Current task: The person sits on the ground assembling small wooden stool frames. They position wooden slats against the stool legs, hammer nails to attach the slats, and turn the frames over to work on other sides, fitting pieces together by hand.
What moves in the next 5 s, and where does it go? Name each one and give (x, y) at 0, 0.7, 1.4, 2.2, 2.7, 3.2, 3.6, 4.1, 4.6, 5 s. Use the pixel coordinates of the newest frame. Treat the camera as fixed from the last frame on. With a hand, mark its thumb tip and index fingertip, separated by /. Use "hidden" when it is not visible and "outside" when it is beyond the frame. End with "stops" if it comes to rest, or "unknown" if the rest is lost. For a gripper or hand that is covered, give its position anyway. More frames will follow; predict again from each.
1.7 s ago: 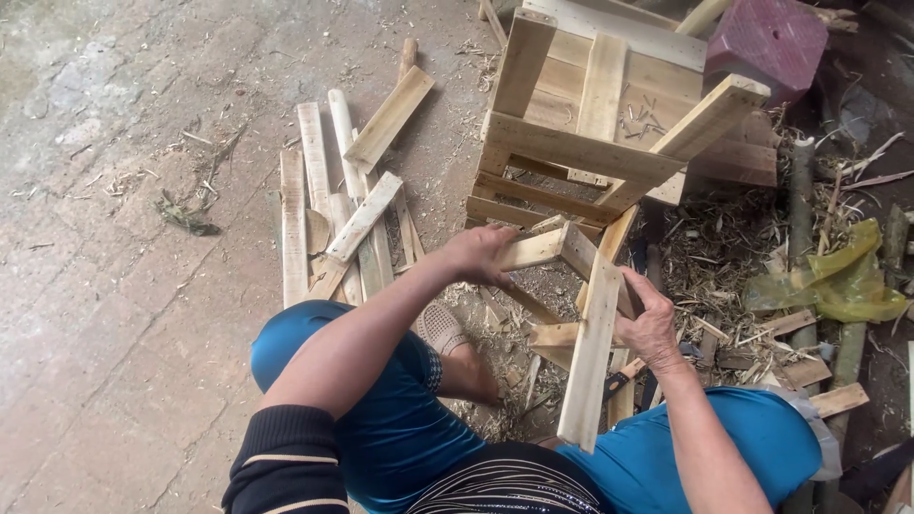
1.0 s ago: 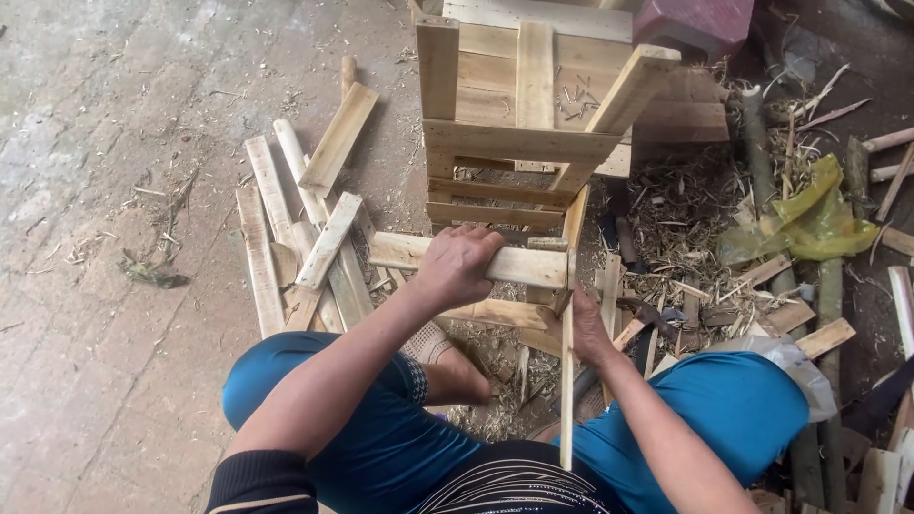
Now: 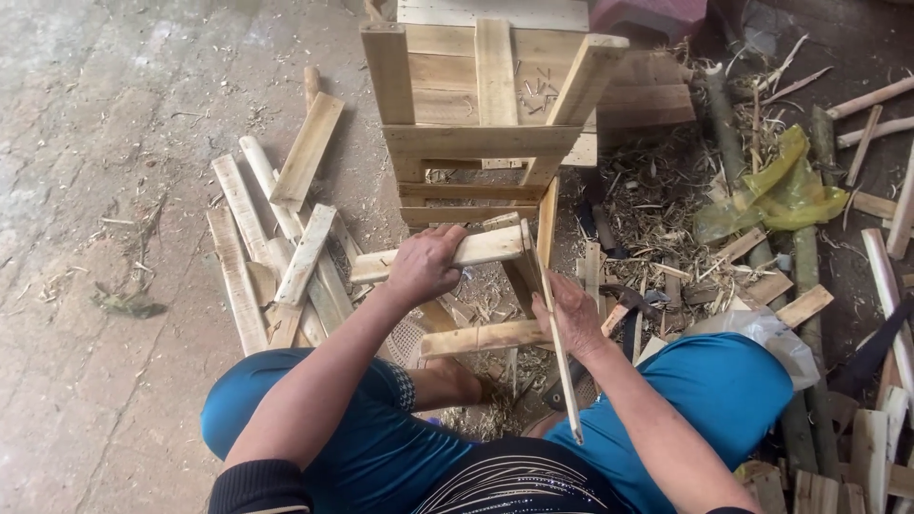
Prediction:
partly assembled wooden stool frame: (497, 286) (505, 297) (529, 307) (532, 304) (499, 310) (487, 311) (485, 310) (475, 308) (507, 318) (496, 319)
long thin wooden slat: (547, 223) (547, 223) (547, 223) (547, 223) (547, 223) (547, 223) (547, 223) (547, 223) (547, 223) (538, 254)
left hand: (453, 265)/(458, 247) (496, 262)/(483, 218) (548, 276)/(521, 247) (458, 301)/(462, 273) (425, 256)/(416, 252) (436, 265)/(431, 262) (424, 266)/(418, 263) (414, 272)/(404, 269) (504, 329)/(491, 282) (489, 321)/(483, 290)
right hand: (534, 295)/(533, 275) (545, 292)/(543, 273) (550, 355)/(595, 315) (515, 360)/(549, 302) (472, 356)/(498, 309) (586, 322)/(602, 291) (558, 322)/(553, 283) (561, 326)/(554, 285) (592, 306)/(568, 279) (524, 272)/(535, 262)

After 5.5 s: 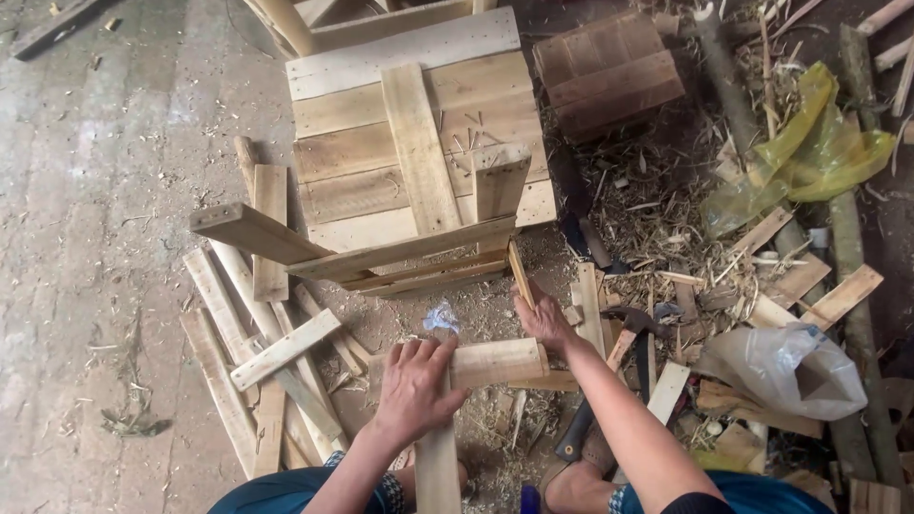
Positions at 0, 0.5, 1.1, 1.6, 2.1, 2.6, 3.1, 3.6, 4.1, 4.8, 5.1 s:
partly assembled wooden stool frame: (464, 371) (474, 365) (473, 363) (473, 362) (473, 360) (472, 356) (473, 363) (476, 357) (488, 366) (496, 369) (492, 381)
long thin wooden slat: (523, 278) (544, 300) (552, 297) (541, 292) (540, 292) (530, 283) (519, 280) stops
left hand: (460, 389)/(451, 337) (466, 384)/(458, 336) (468, 380)/(458, 333) (466, 378)/(455, 331) (465, 377)/(456, 328) (461, 377)/(454, 329) (464, 377)/(469, 339) (430, 369)/(446, 317) (448, 358)/(468, 328) (457, 368)/(477, 336) (462, 371)/(483, 339)
right hand: (518, 294)/(510, 292) (555, 299)/(538, 306) (545, 292)/(546, 284) (533, 285)/(533, 288) (542, 299)/(543, 306) (551, 309)/(548, 287) (512, 372)/(542, 336) (531, 368)/(541, 354) (553, 409)/(561, 400) (558, 399)/(558, 379) (559, 429)/(561, 415)

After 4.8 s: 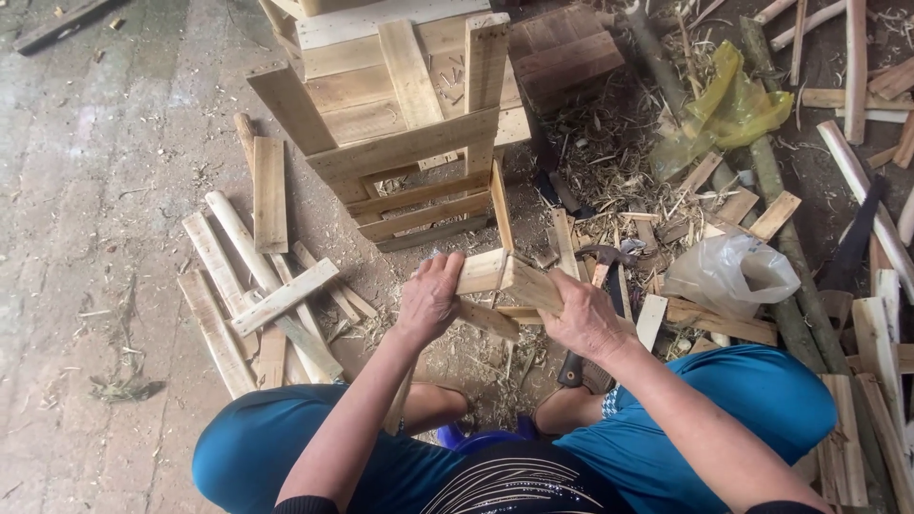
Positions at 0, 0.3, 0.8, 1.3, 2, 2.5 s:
partly assembled wooden stool frame: (483, 288) (480, 301) (478, 314) (455, 284) (447, 283) (427, 340)
left hand: (448, 294)/(464, 262) (452, 302)/(470, 271) (448, 277)/(468, 253) (412, 267)/(431, 245) (393, 271)/(411, 238) (341, 355)/(349, 328)
right hand: (540, 306)/(538, 289) (542, 330)/(544, 317) (531, 358)/(533, 359) (540, 323)/(537, 303) (569, 320)/(560, 297) (529, 322)/(517, 316)

